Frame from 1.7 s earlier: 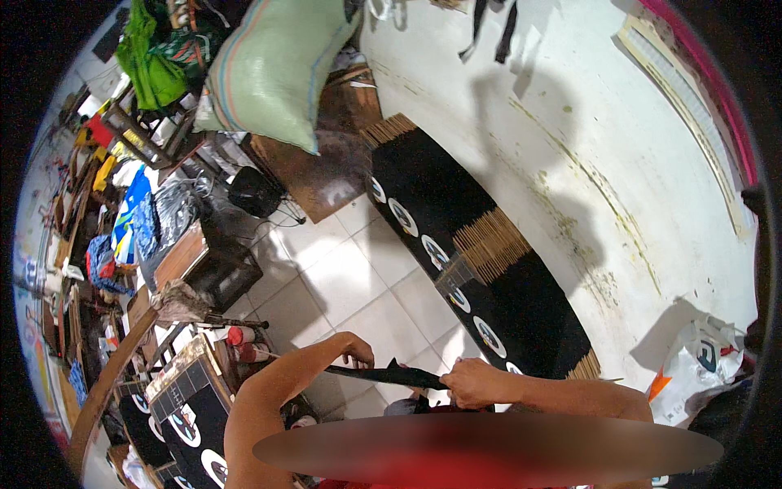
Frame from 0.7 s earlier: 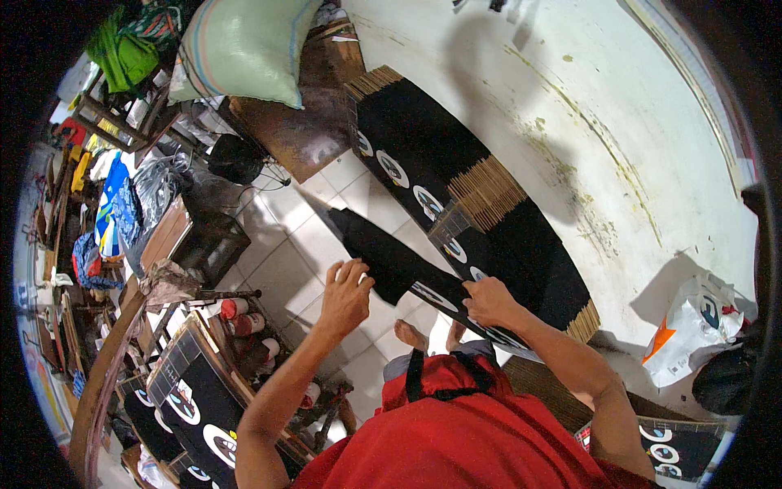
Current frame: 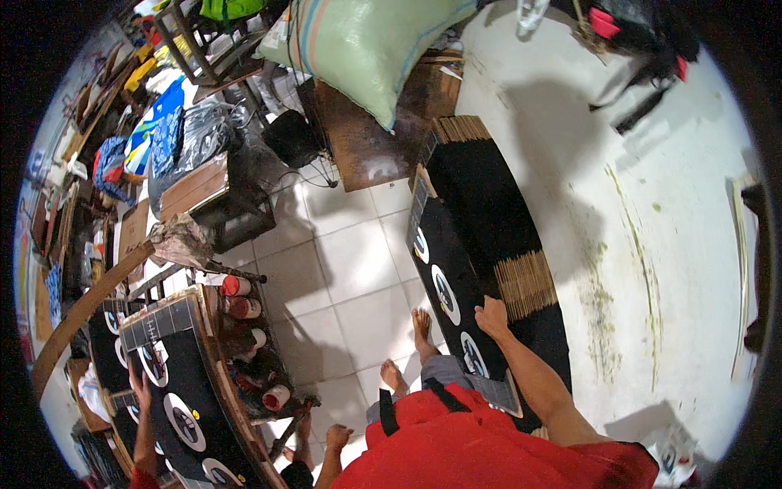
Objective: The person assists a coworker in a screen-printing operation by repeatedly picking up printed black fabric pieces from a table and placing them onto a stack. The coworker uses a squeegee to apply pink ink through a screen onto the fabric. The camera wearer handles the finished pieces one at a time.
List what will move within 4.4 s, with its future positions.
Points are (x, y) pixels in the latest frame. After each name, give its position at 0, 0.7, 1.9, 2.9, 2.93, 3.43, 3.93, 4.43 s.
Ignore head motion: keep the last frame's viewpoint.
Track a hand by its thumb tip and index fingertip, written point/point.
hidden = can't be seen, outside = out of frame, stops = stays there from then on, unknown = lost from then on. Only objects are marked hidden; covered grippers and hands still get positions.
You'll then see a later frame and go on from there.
board with black cartoon-printed fabric: (450, 287) (442, 220) stops
left hand: (353, 432)/(347, 430) (384, 425)/(385, 427) (380, 414)/(382, 415) (370, 407)/(372, 408) (367, 404)/(369, 405) (351, 410)/(350, 412) (352, 417)/(343, 411) (349, 406)/(349, 407)
right hand: (479, 308)/(487, 298) (462, 230)/(467, 228) (464, 232)/(470, 230) (501, 268)/(507, 262) (505, 279)/(509, 273) (500, 310)/(502, 308) stops

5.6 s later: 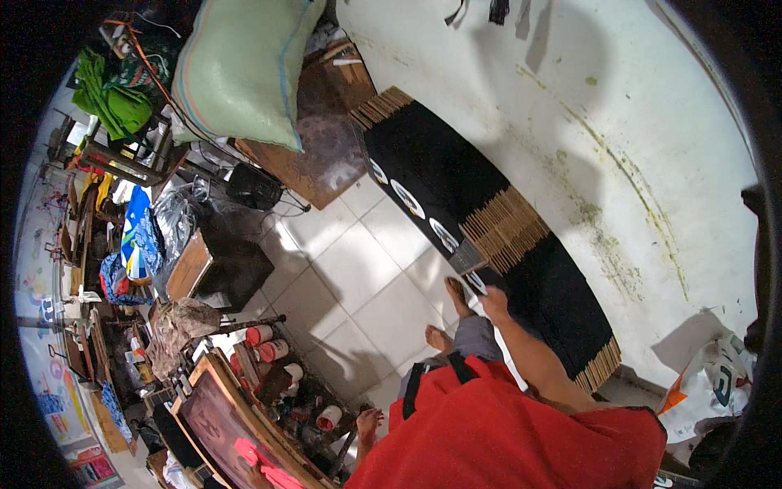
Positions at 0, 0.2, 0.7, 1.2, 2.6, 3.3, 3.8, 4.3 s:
left hand: (376, 408)/(380, 408) (379, 392)/(380, 392) (421, 404)/(422, 404) (448, 416)/(445, 414) (426, 404)/(427, 404) (438, 415)/(435, 412) stops
right hand: (481, 299)/(485, 291) (498, 330)/(503, 330) (503, 306)/(502, 307) (516, 329)/(521, 331) (489, 320)/(490, 315) stops

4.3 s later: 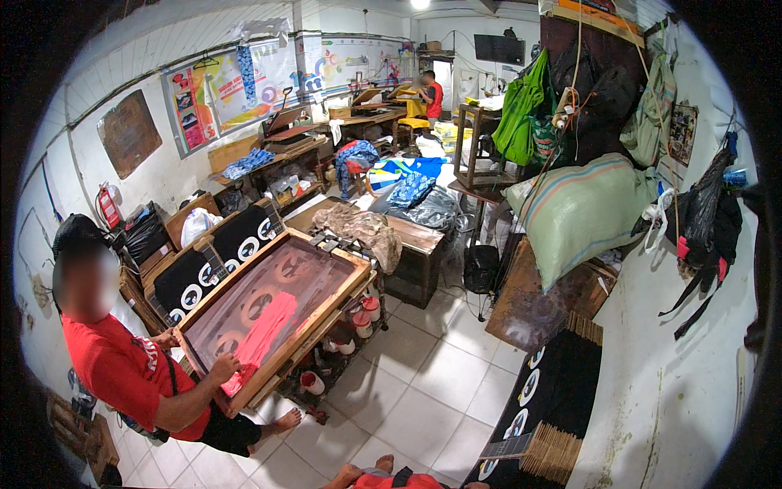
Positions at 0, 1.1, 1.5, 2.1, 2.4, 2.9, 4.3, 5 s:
board with black cartoon-printed fabric: hidden hidden hidden hidden hidden hidden (278, 348) (269, 308)
left hand: (361, 479)/(363, 476) (371, 477)/(368, 478) (374, 475)/(369, 476) (369, 477)/(365, 479) (365, 483)/(366, 481) outside (261, 421)/(260, 423) (238, 397)/(236, 404)
right hand: outside outside outside outside outside (455, 488)/(458, 487) (442, 457)/(442, 459) (305, 334)/(305, 334)

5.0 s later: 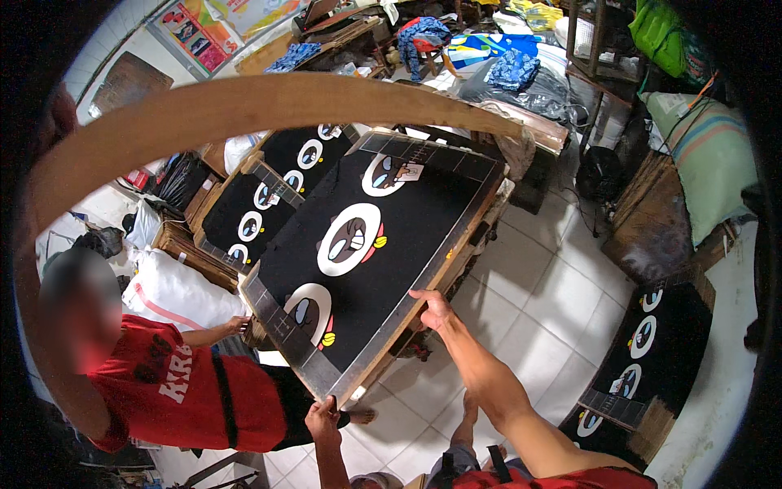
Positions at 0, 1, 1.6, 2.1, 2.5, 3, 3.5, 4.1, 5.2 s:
board with black cartoon-printed fabric: (351, 241) (626, 360) (624, 450) (578, 450) (548, 454) (545, 474) (555, 470) (557, 472) (558, 476)
left hand: (325, 398)/(323, 407) (712, 227)/(669, 144) unknown
right hand: (414, 293)/(412, 288) outside outside outside outside outside outside outside outside

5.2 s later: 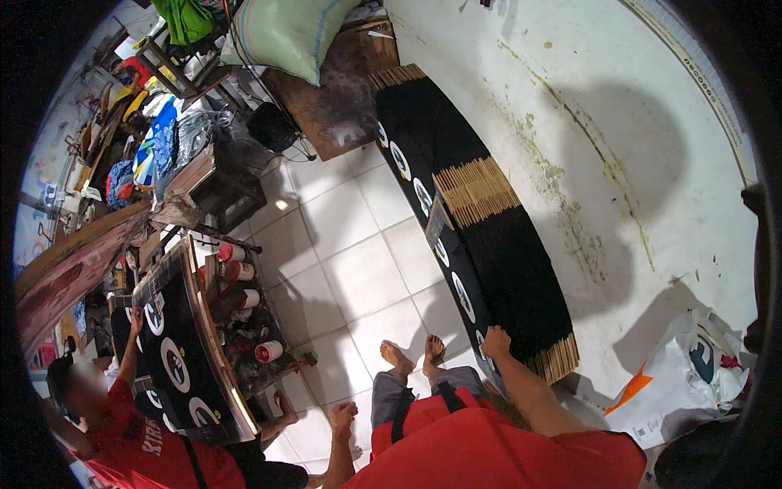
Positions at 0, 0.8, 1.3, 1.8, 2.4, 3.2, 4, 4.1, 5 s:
board with black cartoon-printed fabric: (466, 296) (404, 223) stops
left hand: (353, 405)/(353, 406) (362, 396)/(360, 396) (370, 421)/(369, 423) (363, 397)/(361, 397) (372, 408)/(374, 409) (365, 370)/(366, 371) (317, 328)/(318, 328) (314, 327)/(316, 328) (347, 325)/(350, 325)
right hand: (487, 341)/(491, 334) (490, 338)/(497, 329) (490, 340)/(497, 329) (491, 340)/(494, 330) (477, 349)/(480, 340) (482, 348)/(485, 343) (399, 269)/(402, 260) (399, 269)/(402, 260) (428, 249)/(432, 249)

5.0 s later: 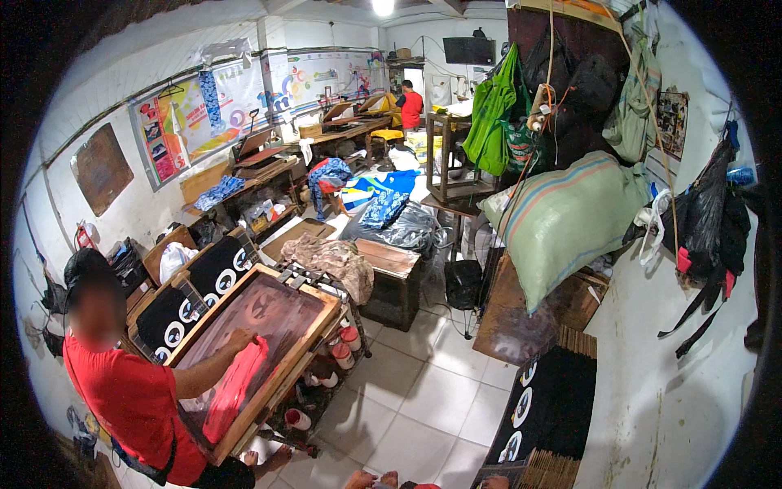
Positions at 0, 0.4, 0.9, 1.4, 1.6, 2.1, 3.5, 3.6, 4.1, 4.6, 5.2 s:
right hand: (477, 485)/(478, 487) (468, 488)/(472, 486) outside/(471, 488) outside outside outside outside outside outside outside outside

